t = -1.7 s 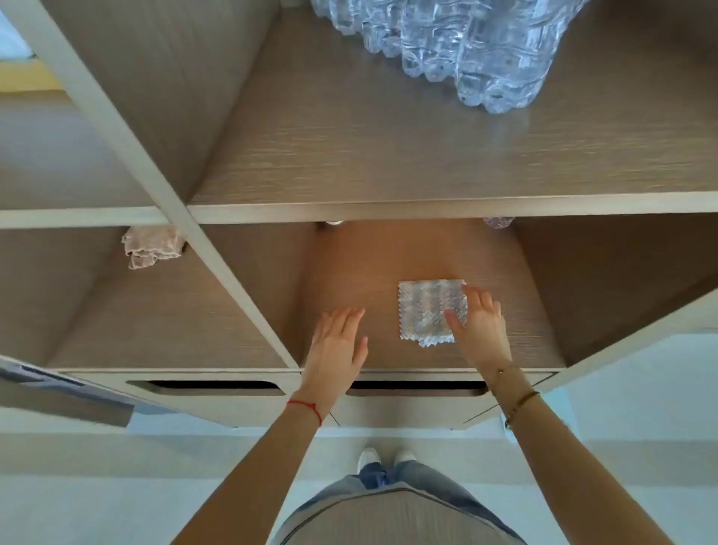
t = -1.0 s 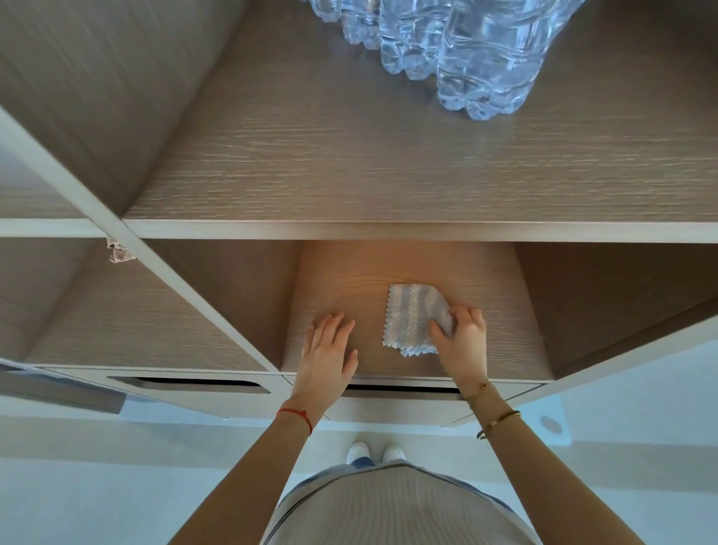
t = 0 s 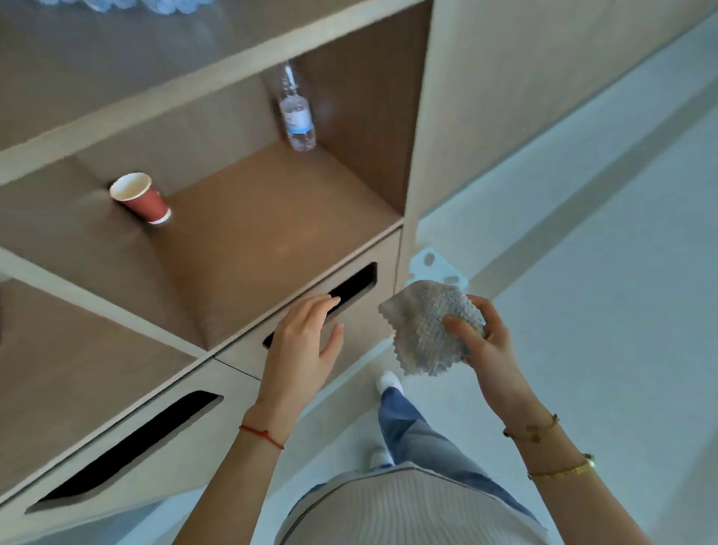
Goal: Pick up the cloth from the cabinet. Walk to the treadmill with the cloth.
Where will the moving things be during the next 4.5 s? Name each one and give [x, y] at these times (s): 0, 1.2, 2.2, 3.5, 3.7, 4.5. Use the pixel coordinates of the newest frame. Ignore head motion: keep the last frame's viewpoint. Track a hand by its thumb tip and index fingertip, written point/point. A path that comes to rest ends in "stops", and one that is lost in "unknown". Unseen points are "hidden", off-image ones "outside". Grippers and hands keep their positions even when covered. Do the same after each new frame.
grey-white cleaning cloth: [431, 326] outside hidden hidden hidden hidden
left hand: [338, 325]/[336, 301] outside outside unknown
right hand: [446, 317]/[449, 305] outside unknown

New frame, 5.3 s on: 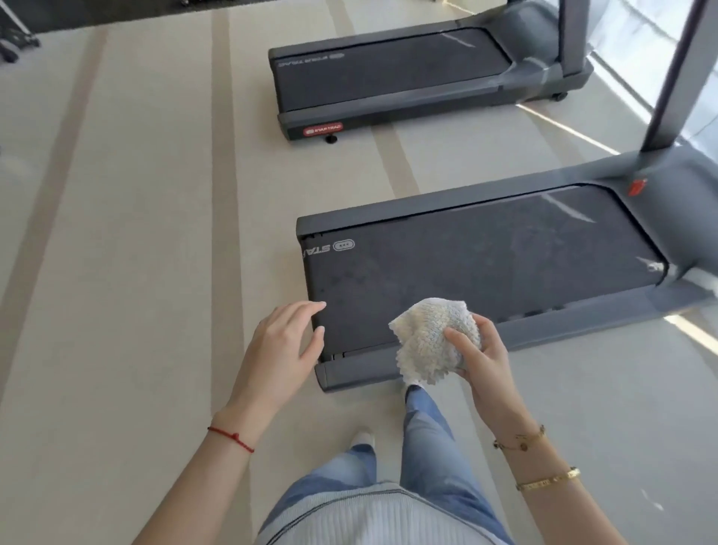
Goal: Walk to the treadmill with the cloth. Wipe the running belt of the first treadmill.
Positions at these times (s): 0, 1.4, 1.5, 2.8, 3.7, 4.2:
grey-white cleaning cloth: [433, 338] [360, 295] [360, 296] [350, 281] [320, 258] [329, 290]
left hand: [315, 329]/[321, 306] [341, 315]/[338, 306] [341, 316]/[337, 306] [335, 312]/[329, 301] [332, 305]/[326, 296] [328, 317]/[323, 308]
right hand: [446, 330]/[454, 316] [361, 313]/[361, 301] [359, 310]/[355, 298] [348, 288]/[339, 280] [313, 266]/[304, 260] [328, 298]/[317, 293]

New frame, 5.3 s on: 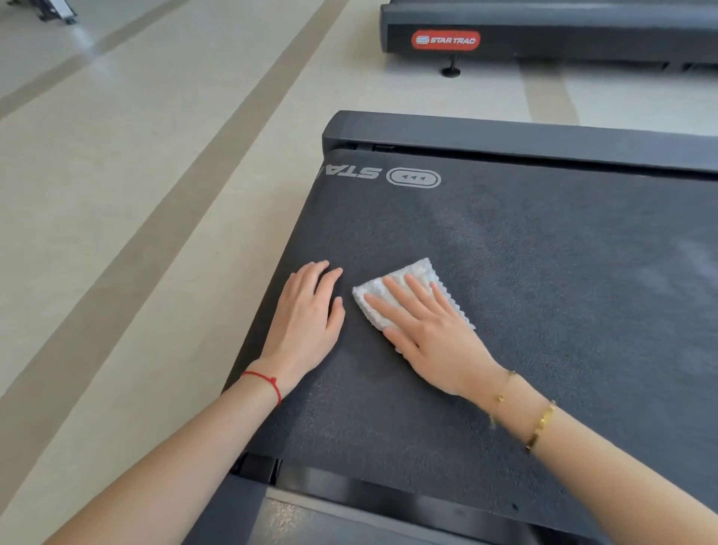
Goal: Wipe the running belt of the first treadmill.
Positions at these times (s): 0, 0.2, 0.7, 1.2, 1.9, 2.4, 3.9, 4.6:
grey-white cleaning cloth: [406, 301] [452, 242] [440, 171] [434, 195] [390, 283] [331, 295] [424, 393] [484, 363]
left hand: [335, 298]/[334, 270] [348, 280]/[347, 253] [351, 276]/[350, 249] [350, 276]/[350, 249] [292, 370]/[295, 334] [253, 407]/[258, 361] [365, 320]/[366, 285] [420, 297]/[421, 264]
right hand: [390, 325]/[371, 291] [437, 249]/[427, 221] [424, 175]/[420, 156] [426, 203]/[413, 182] [372, 294]/[359, 263] [318, 313]/[292, 286] [418, 431]/[395, 382] [474, 393]/[455, 349]

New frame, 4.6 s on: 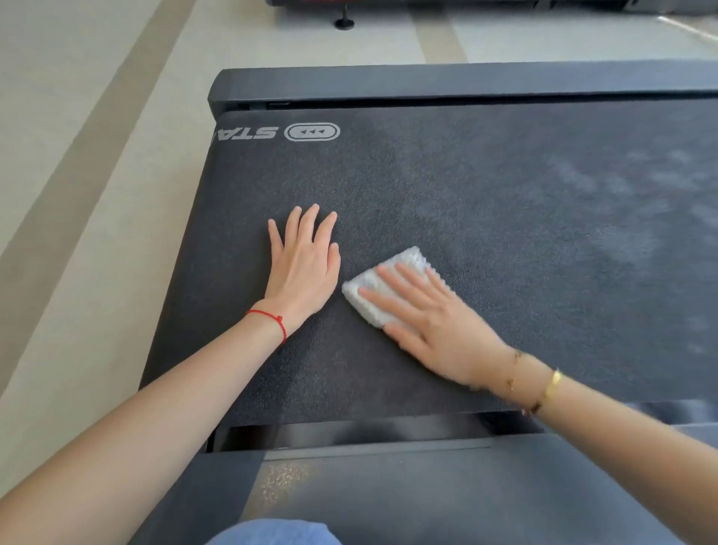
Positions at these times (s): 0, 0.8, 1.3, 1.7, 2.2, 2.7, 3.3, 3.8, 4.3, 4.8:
grey-white cleaning cloth: [395, 290] [387, 115] [422, 122] [410, 201] [412, 342] [425, 297] [458, 269] [485, 234] [491, 250] [451, 183]
left hand: [331, 244]/[328, 213] [340, 226]/[330, 195] [337, 228]/[329, 196] [336, 229]/[328, 196] [337, 228]/[329, 198] [336, 231]/[329, 200] [335, 232]/[327, 201] [339, 234]/[330, 203] [399, 221]/[391, 188] [402, 218]/[387, 186]
right hand: [390, 319]/[369, 284] [363, 120]/[360, 106] [402, 127]/[394, 113] [409, 216]/[389, 193] [412, 379]/[372, 354] [409, 330]/[385, 293] [436, 293]/[419, 257] [466, 244]/[457, 216] [488, 269]/[468, 236] [447, 193]/[429, 172]

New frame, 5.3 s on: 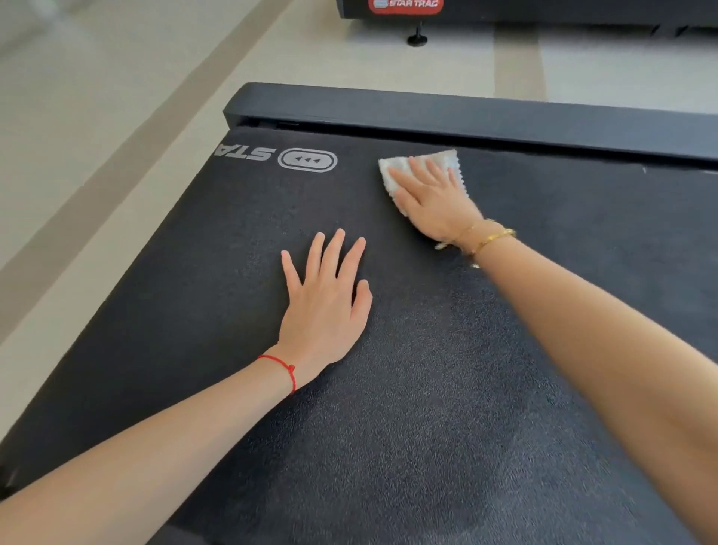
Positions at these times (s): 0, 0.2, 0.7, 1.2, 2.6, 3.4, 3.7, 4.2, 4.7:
grey-white cleaning cloth: [422, 178] [497, 164] [461, 313] [380, 488] [511, 382] [518, 443] [590, 371] [591, 250] [585, 186]
left hand: [360, 281]/[357, 237] [360, 278]/[355, 236] [358, 279]/[356, 239] [358, 280]/[359, 243] [357, 289]/[359, 250] [446, 308]/[448, 264] [456, 302]/[454, 258] [464, 300]/[458, 256] [468, 301]/[459, 254]
right hand: [399, 189]/[392, 166] [475, 167]/[475, 146] [461, 338]/[438, 294] outside/[325, 486] [491, 392]/[485, 339] [493, 475]/[479, 405] [557, 381]/[552, 330] [567, 254]/[559, 225] [563, 190]/[557, 168]

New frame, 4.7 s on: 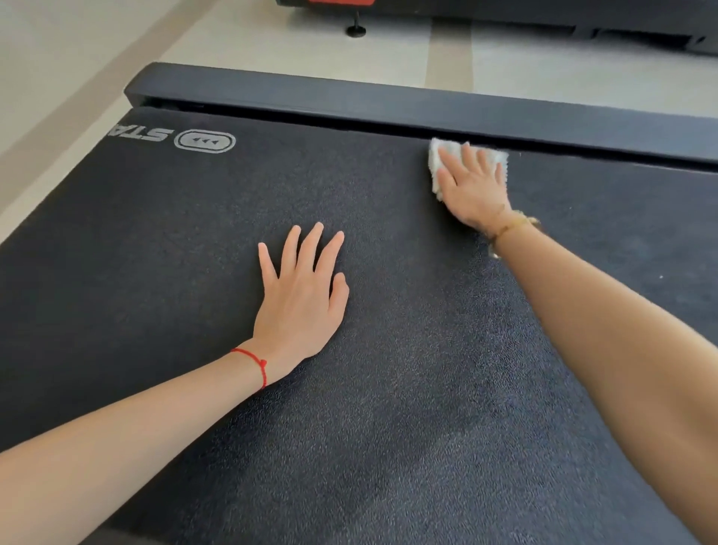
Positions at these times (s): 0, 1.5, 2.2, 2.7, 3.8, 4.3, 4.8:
grey-white cleaning cloth: [467, 167] [368, 462] [397, 434] [460, 363] [486, 399] [526, 308] [502, 224]
left hand: [337, 274]/[336, 230] [334, 272]/[335, 233] [334, 275]/[334, 238] [334, 277]/[334, 239] [389, 291]/[392, 250] [412, 285]/[409, 243] [412, 286]/[408, 242]
right hand: [445, 171]/[444, 151] [357, 514]/[325, 451] [394, 469]/[373, 403] [449, 384]/[440, 330] [463, 436]/[458, 367] [507, 328]/[492, 284] [478, 232]/[471, 202]

